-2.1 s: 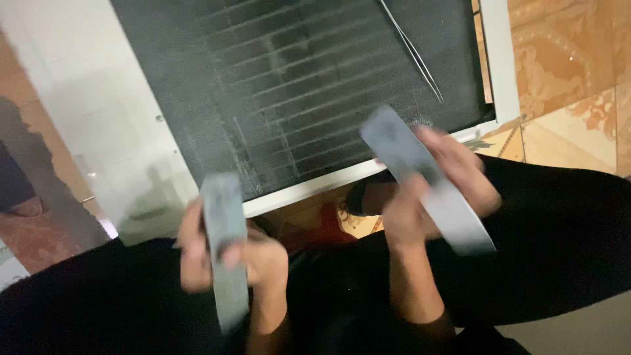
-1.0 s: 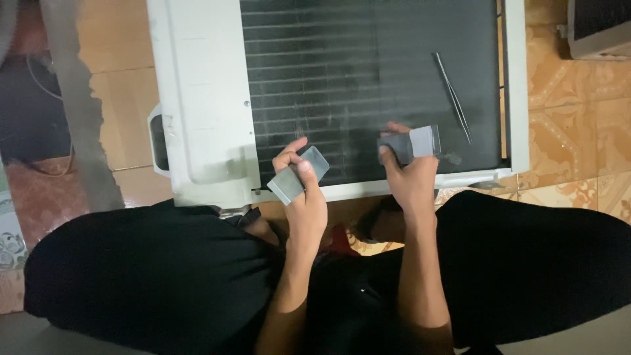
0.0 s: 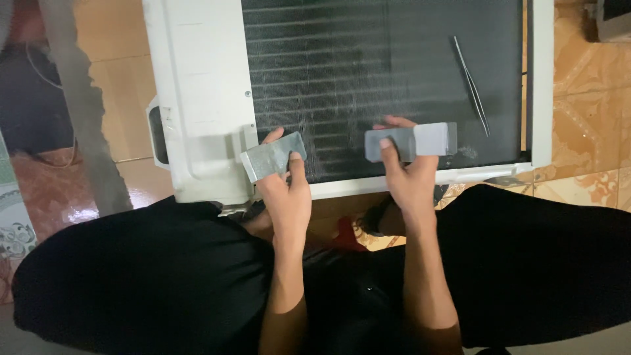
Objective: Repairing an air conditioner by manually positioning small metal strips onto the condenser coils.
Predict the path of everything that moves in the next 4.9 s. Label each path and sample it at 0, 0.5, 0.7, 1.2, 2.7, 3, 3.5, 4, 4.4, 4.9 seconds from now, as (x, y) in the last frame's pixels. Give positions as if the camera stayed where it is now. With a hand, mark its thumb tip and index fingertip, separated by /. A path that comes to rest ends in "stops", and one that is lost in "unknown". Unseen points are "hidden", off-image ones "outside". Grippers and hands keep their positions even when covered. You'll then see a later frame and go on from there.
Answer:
worn greenish-grey metal strip: (273, 157) (282, 157) (286, 157) (289, 159) (290, 156) (291, 156) (287, 156) stops
bent blue-grey metal strip: (410, 142) (376, 141) (371, 144) (360, 150) (360, 148) stops
left hand: (296, 155)/(286, 133) (305, 157)/(300, 140) (309, 142)/(311, 146) (303, 158)/(306, 143) (309, 158)/(303, 133) (309, 164)/(303, 137) (307, 161)/(305, 140) (304, 156)/(307, 137) (305, 163)/(300, 140) (303, 157)/(299, 133)
right hand: (384, 142)/(386, 120) (356, 143)/(365, 122) (356, 146)/(362, 129) (341, 152)/(347, 137) stops

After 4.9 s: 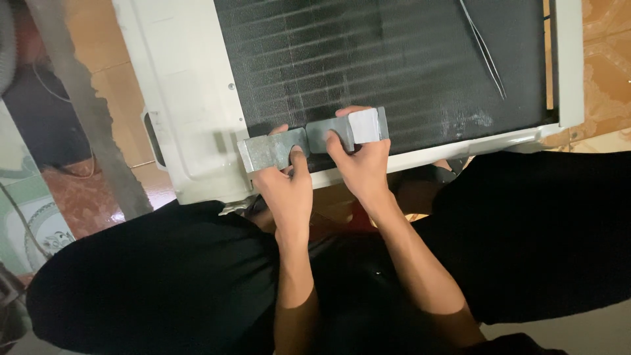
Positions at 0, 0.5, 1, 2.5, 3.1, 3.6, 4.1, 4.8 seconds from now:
worn greenish-grey metal strip: (273, 149) (276, 147) (272, 148) (277, 143) (275, 144) (245, 158) (267, 144) (315, 139)
bent blue-grey metal strip: (347, 130) (344, 131) (363, 120) (335, 129) (335, 130) (386, 114) (393, 110) (400, 121)
left hand: (291, 150)/(285, 126) (292, 149)/(288, 128) (287, 141)/(295, 133) (299, 150)/(292, 125) (292, 152)/(288, 130) (269, 153)/(253, 134) (286, 143)/(277, 123) (336, 143)/(325, 122)
right hand: (333, 136)/(338, 121) (331, 136)/(336, 121) (345, 124)/(354, 109) (327, 127)/(321, 121) (322, 134)/(317, 125) (368, 119)/(373, 98) (380, 113)/(375, 99) (383, 123)/(381, 112)

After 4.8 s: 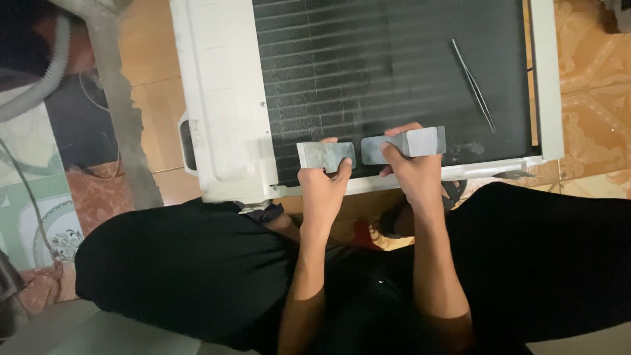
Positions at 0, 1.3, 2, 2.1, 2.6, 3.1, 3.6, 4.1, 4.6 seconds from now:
right hand: (388, 145)/(387, 136) (385, 146)/(384, 140) (385, 147)/(382, 141) (386, 147)/(382, 140) (382, 156)/(380, 148) (382, 159)/(380, 151) (385, 156)/(383, 147) (389, 145)/(383, 139) (385, 148)/(381, 140)

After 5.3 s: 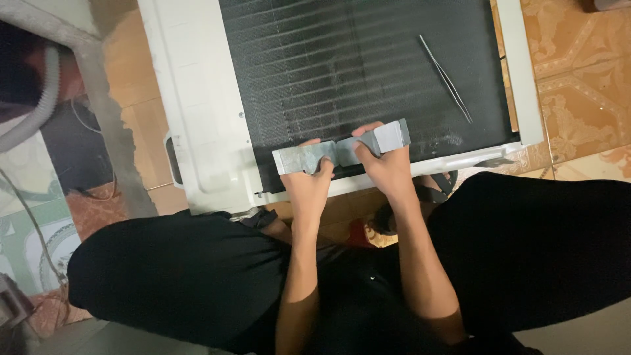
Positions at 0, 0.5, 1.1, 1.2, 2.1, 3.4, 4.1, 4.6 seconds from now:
worn greenish-grey metal strip: (304, 158) (309, 160) (313, 167) (313, 167) (296, 167) (324, 176) (315, 181) (314, 184)
bent blue-grey metal strip: (373, 142) (374, 147) (374, 153) (377, 152) (317, 181) (356, 173) (346, 178) (343, 179)
left hand: (323, 160)/(318, 141) (326, 163)/(324, 146) (328, 170)/(327, 154) (327, 172)/(325, 154) (299, 173)/(283, 155) (209, 282)/(204, 269) (219, 255)/(204, 260) (228, 260)/(208, 253)
right hand: (361, 144)/(356, 139) (360, 151)/(358, 144) (362, 161)/(358, 152) (365, 158)/(359, 147) (296, 181)/(317, 177) (331, 168)/(354, 164) (321, 171)/(341, 169) (321, 173)/(339, 173)

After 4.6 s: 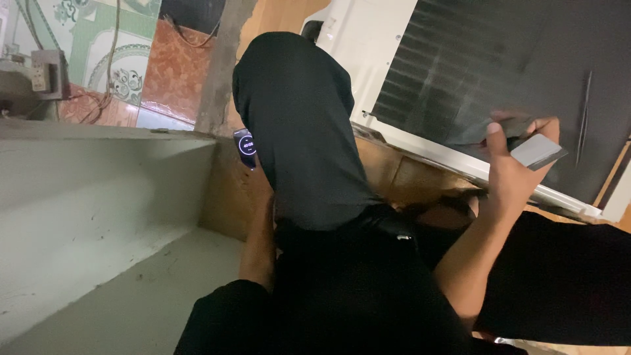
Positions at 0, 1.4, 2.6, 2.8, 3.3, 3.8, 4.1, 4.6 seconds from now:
worn greenish-grey metal strip: (492, 132) (483, 124) (503, 101) (483, 96) stops
bent blue-grey metal strip: (522, 145) (521, 130) (558, 118) (584, 127) (564, 139) (558, 143) (563, 150) (549, 146)
smartphone: (247, 149) (237, 135) hidden hidden hidden hidden hidden (245, 152)
left hand: (266, 168)/(254, 150) (266, 120)/(243, 120) (260, 127)/(244, 123) (264, 127)/(250, 123) (278, 132)/(268, 126) unknown
right hand: (494, 129)/(530, 136) (492, 112)/(521, 123) (549, 95)/(554, 99) (617, 110)/(589, 111) (591, 121)/(571, 125) (575, 126)/(567, 133) (572, 134)/(567, 139) (563, 129)/(574, 148)

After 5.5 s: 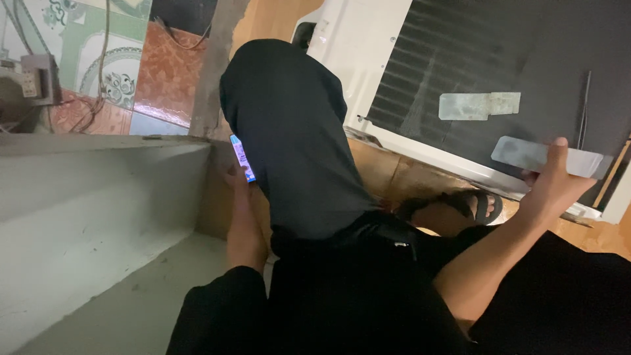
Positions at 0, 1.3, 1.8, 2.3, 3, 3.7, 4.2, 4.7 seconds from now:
left hand: (249, 154)/(225, 154) (251, 157)/(225, 160) (248, 159)/(233, 166) (251, 162)/(228, 164) (244, 163)/(224, 164) (240, 171)/(232, 167) (247, 173)/(232, 171) (245, 165)/(229, 171)
right hand: (563, 140)/(573, 159) (558, 141)/(567, 156) (564, 140)/(574, 152) (562, 139)/(571, 154) (562, 139)/(567, 153) (560, 139)/(570, 147) stops

